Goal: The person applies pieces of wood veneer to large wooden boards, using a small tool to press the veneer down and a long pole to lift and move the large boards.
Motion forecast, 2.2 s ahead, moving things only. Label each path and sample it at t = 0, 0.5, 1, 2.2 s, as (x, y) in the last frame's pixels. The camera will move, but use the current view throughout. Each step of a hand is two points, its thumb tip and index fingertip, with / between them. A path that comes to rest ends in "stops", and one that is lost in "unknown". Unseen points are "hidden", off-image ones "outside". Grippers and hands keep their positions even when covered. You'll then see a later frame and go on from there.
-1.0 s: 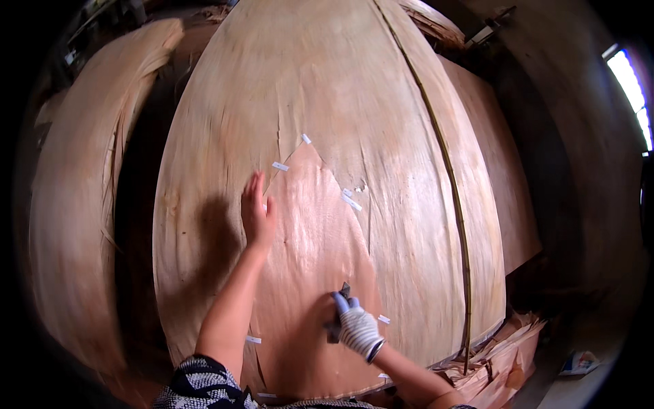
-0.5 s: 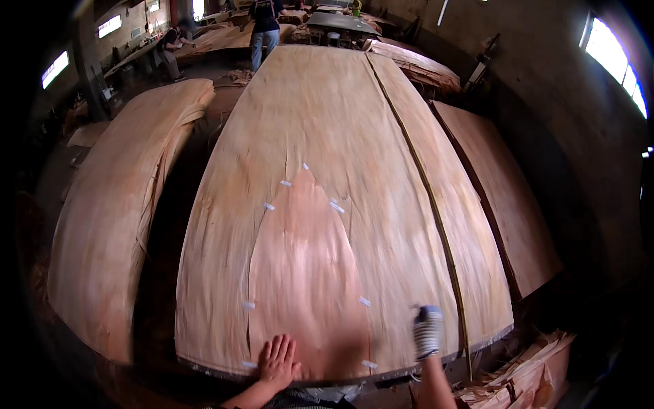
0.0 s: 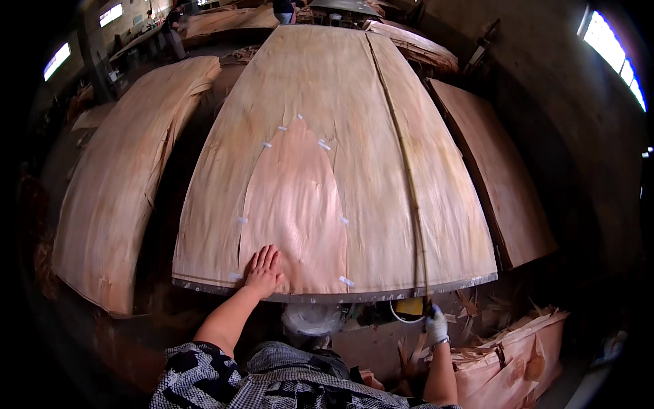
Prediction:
small dark hand tool: (430, 310) (341, 359) (300, 403) (319, 327)
long bamboo pole: (408, 169) (346, 206) (204, 303) (325, 286)
large veneer sheet with taped patch: (327, 148) (327, 148) (327, 148) (314, 184)
left hand: (279, 276)/(275, 252) (256, 311)/(259, 295) (190, 258)/(185, 248) (181, 258)/(191, 258)
right hand: (427, 318)/(428, 308) (320, 364)/(328, 346) (289, 407)/(294, 398) (306, 329)/(311, 328)

